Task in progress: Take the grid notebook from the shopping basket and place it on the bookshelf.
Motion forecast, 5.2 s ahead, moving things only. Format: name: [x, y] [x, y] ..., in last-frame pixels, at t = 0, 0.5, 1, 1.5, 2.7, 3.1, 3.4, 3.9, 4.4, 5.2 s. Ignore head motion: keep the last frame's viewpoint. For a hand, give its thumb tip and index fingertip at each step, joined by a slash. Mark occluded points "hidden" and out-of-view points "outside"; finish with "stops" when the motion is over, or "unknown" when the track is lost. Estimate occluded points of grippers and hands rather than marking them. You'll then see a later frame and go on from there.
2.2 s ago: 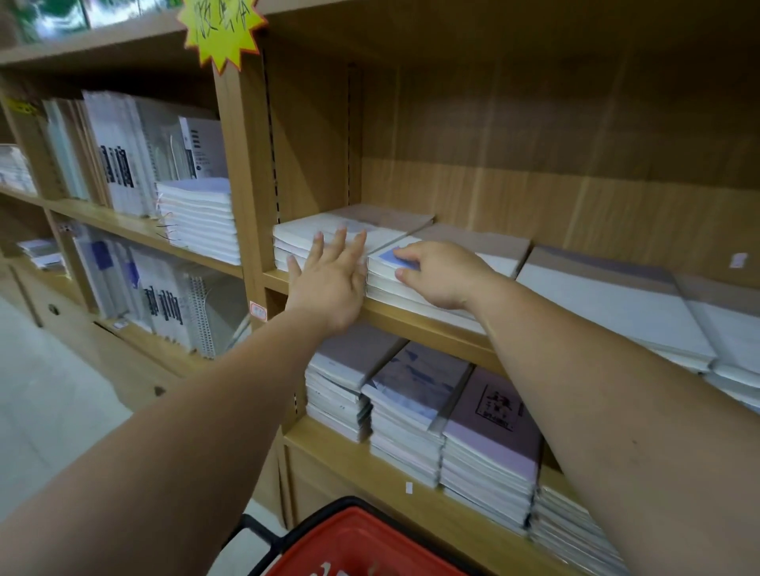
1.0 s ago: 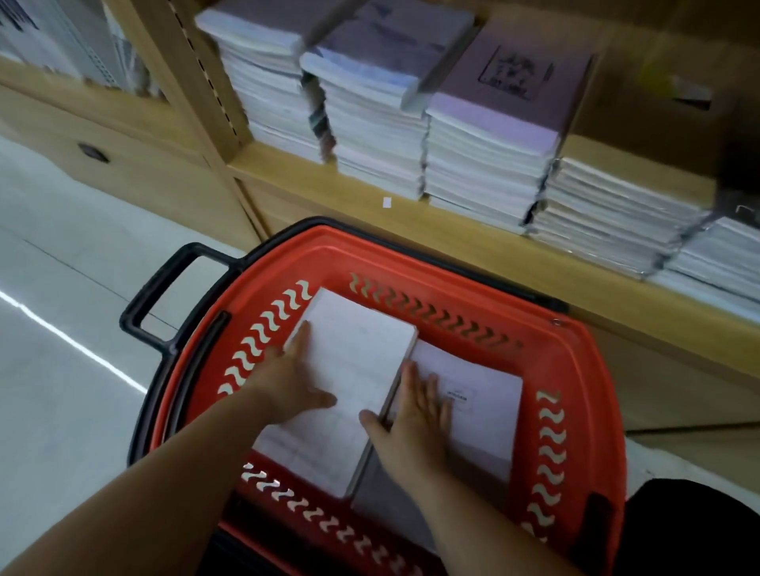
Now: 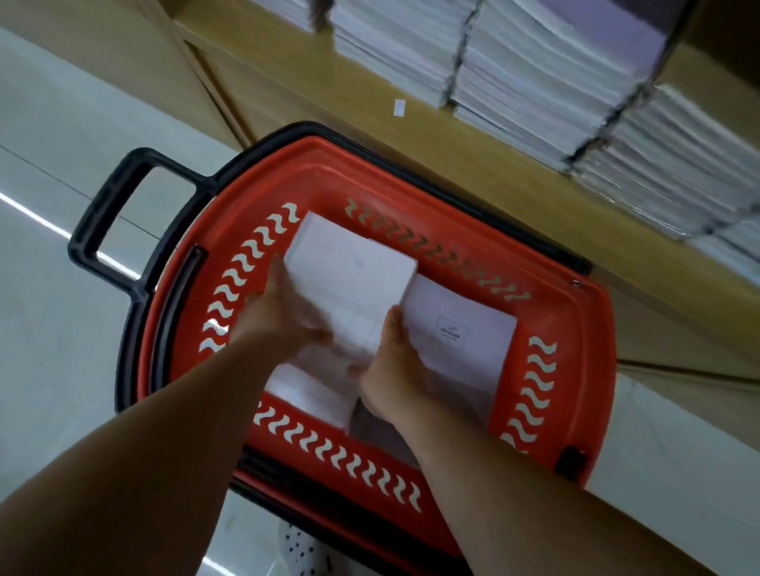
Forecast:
left hand: [335, 336]/[274, 249] [329, 329]/[284, 248] [294, 309]/[281, 241] [304, 328]/[296, 247] unknown
right hand: [348, 366]/[393, 300] [345, 349]/[396, 298] stops

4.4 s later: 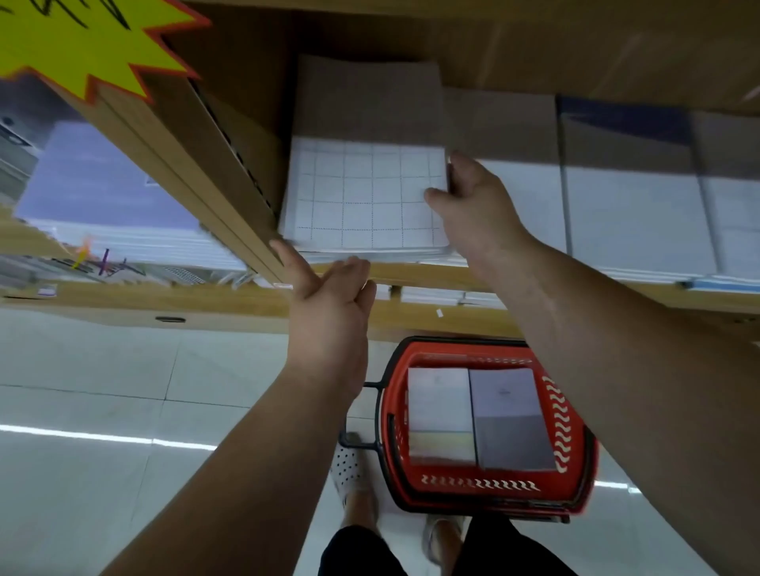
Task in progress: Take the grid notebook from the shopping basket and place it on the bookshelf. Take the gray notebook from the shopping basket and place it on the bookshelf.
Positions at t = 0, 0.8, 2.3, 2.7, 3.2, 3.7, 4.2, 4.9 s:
stack of grid-cover notebooks: [368, 154] [354, 134] hidden hidden hidden hidden hidden hidden
gray two-tone notebooks: [511, 418] [511, 418] [511, 418] [506, 417] [506, 419] [498, 415] [445, 414] [445, 412]
pale teal notebooks: [441, 414] [441, 414] [441, 414] [441, 414] [441, 414] [441, 414] [430, 397] [416, 374]
left hand: [357, 273]/[280, 243] [367, 244]/[365, 177] [503, 436]/[485, 403] [495, 432]/[481, 398] [494, 415]/[476, 394] [482, 424]/[473, 388] [427, 424]/[413, 389] [428, 413]/[413, 383]
right hand: [430, 195]/[426, 160] [416, 172]/[418, 135] [534, 421]/[532, 410] [519, 419]/[542, 398] [522, 419]/[541, 399] [511, 415]/[530, 400] [458, 419]/[479, 394] [454, 417]/[475, 389]

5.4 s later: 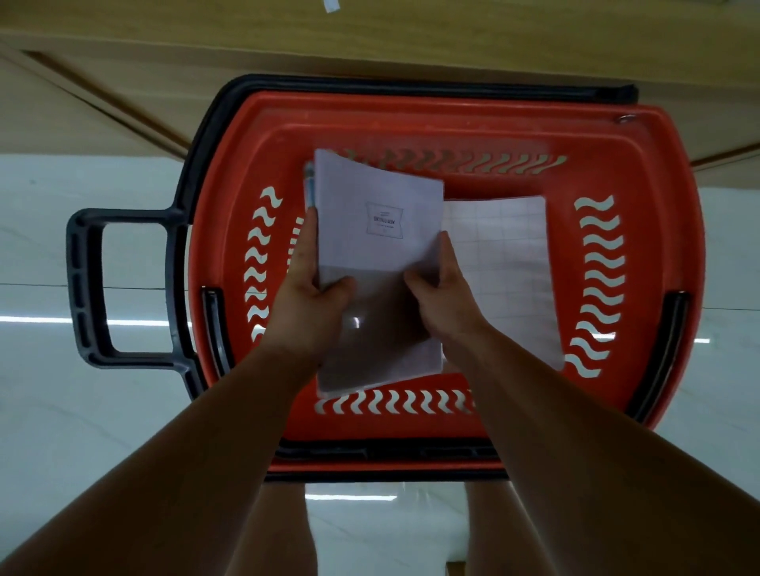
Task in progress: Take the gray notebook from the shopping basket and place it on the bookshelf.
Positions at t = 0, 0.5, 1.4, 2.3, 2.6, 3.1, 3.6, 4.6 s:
gray two-tone notebooks: [378, 273] [553, 311] hidden hidden hidden hidden hidden hidden
pale teal notebooks: [309, 188] [307, 25] hidden outside hidden hidden hidden hidden
right hand: [406, 273]/[424, 237] [687, 234]/[599, 157] unknown

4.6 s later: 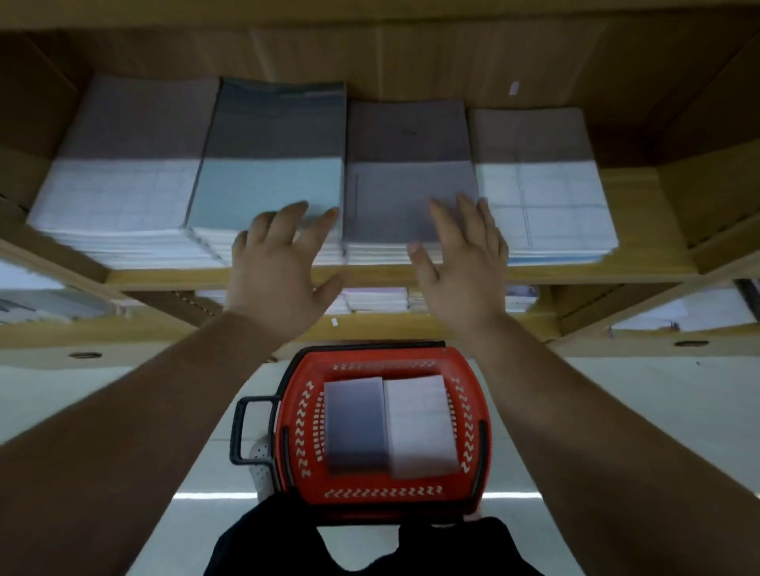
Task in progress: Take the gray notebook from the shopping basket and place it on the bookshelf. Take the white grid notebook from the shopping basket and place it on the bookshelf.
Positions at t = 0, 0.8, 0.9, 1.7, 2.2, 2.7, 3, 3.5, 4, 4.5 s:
white faint-grid notebooks: [420, 425] [420, 425] [420, 425] [418, 425] [419, 422] [417, 423] [419, 423] [399, 425] [361, 424] [362, 420]
dark blue gradient notebooks: [355, 424] [355, 424] [355, 424] [355, 424] [355, 424] [355, 424] [355, 424] [355, 424] [330, 393] [330, 393]
left hand: [345, 272]/[332, 210] [393, 435]/[395, 400] [395, 438]/[396, 402] [411, 426]/[391, 407] [414, 427]/[390, 403] [404, 422]/[391, 407] [405, 425]/[394, 403] [384, 423]/[378, 394] [342, 425]/[327, 407] [345, 424]/[329, 400]
right hand: [415, 241]/[432, 200] [418, 430]/[424, 399] [419, 432]/[424, 401] [421, 426]/[436, 402] [423, 429]/[438, 404] [421, 429]/[438, 404] [423, 427]/[441, 406] [407, 418]/[431, 404] [370, 437]/[392, 403] [370, 427]/[393, 396]

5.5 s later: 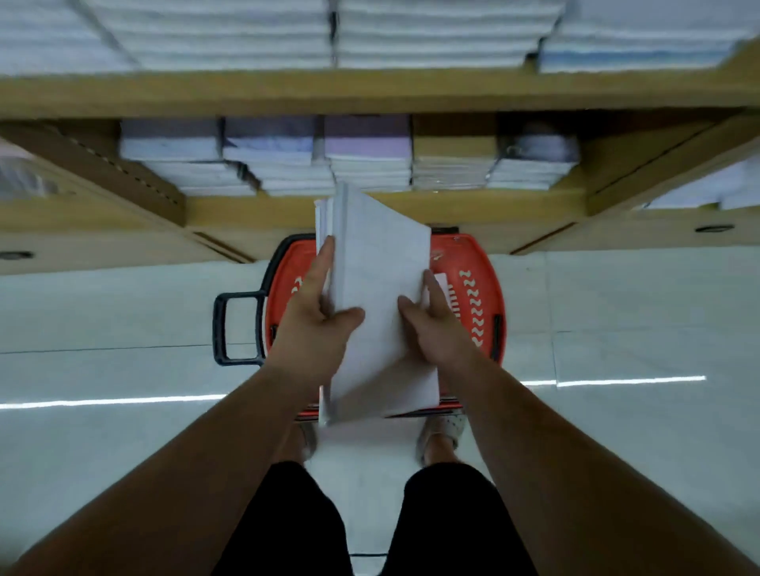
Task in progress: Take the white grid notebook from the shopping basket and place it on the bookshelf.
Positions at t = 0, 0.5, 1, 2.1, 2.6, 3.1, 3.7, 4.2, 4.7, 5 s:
white faint-grid notebooks: [380, 306] [544, 264] [573, 0] outside outside outside outside outside outside outside
dark blue gradient notebooks: [323, 226] [486, 486] [484, 300] [444, 39] outside stops
right hand: [403, 298]/[428, 271] [713, 211]/[672, 107] outside outside outside outside outside outside [698, 39]/outside [709, 37]/outside

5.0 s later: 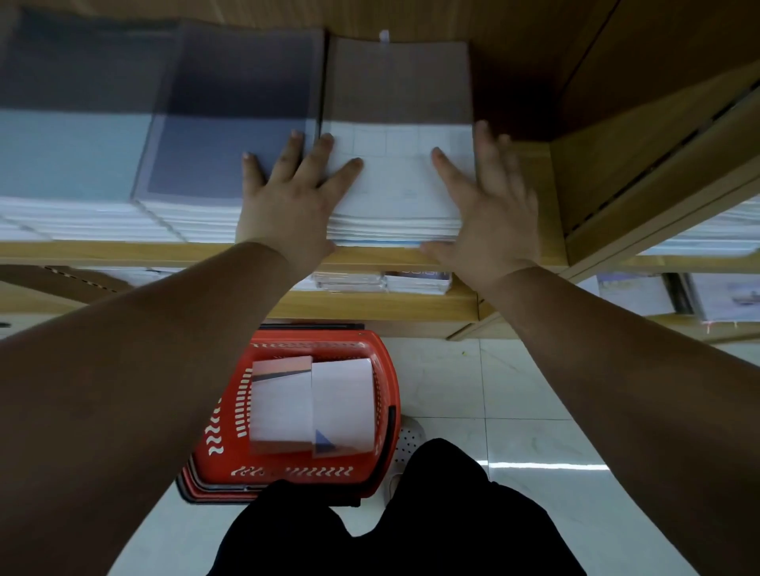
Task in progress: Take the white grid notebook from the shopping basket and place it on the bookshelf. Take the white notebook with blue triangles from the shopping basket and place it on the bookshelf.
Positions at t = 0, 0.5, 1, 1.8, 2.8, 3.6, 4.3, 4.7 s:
white notebooks with blue triangle: [343, 406] [343, 406] [343, 406] [345, 395] [327, 400] [294, 396] [278, 407] [208, 420]
white notebooks with pink stripe: [281, 404] [281, 404] [281, 404] [281, 404] [281, 404] [256, 374] [216, 392] [73, 400]
left hand: [341, 237]/[353, 149] [318, 284]/[298, 186] [251, 441]/[215, 396] [340, 413]/[317, 386] [306, 403]/[303, 386] [269, 399]/[249, 384] [251, 421]/[221, 402] [157, 454]/[91, 416]
right hand: [420, 243]/[440, 145] [392, 247]/[395, 155] [298, 411]/[292, 368] [340, 410]/[359, 385] [335, 393]/[355, 373] [305, 409]/[321, 379] [295, 395]/[298, 368] [241, 393]/[245, 358]

